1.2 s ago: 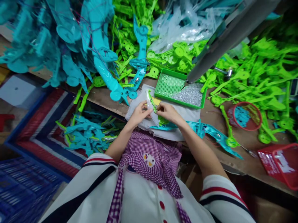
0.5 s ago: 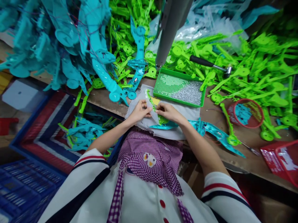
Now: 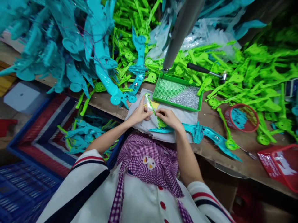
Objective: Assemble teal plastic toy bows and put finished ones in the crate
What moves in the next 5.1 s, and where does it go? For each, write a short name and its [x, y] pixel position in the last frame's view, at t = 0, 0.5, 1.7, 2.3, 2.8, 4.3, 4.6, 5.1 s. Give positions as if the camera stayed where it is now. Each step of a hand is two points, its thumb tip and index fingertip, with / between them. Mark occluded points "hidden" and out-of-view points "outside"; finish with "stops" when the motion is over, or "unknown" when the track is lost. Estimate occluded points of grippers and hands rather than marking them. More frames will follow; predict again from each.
lime green bow limb base half: [156, 114] [156, 113] [155, 114] [156, 114] [156, 114] [152, 108] hidden hidden
lime green bow limb cover half: hidden hidden hidden hidden hidden [98, 83] [149, 109] [154, 115]
left hand: [155, 112]/[148, 98] [150, 109]/[150, 101] [149, 70]/[152, 64] [163, 69]/[166, 65] [134, 47]/[134, 43] [122, 102]/[132, 99] [155, 123]/[161, 124] [146, 99]/[148, 96]
right hand: [155, 114]/[154, 115] [154, 113]/[155, 113] [161, 124]/[156, 123] [167, 129]/[162, 126] [169, 128]/[164, 124] [152, 114]/[149, 107] [160, 122]/[158, 120] [164, 122]/[164, 122]

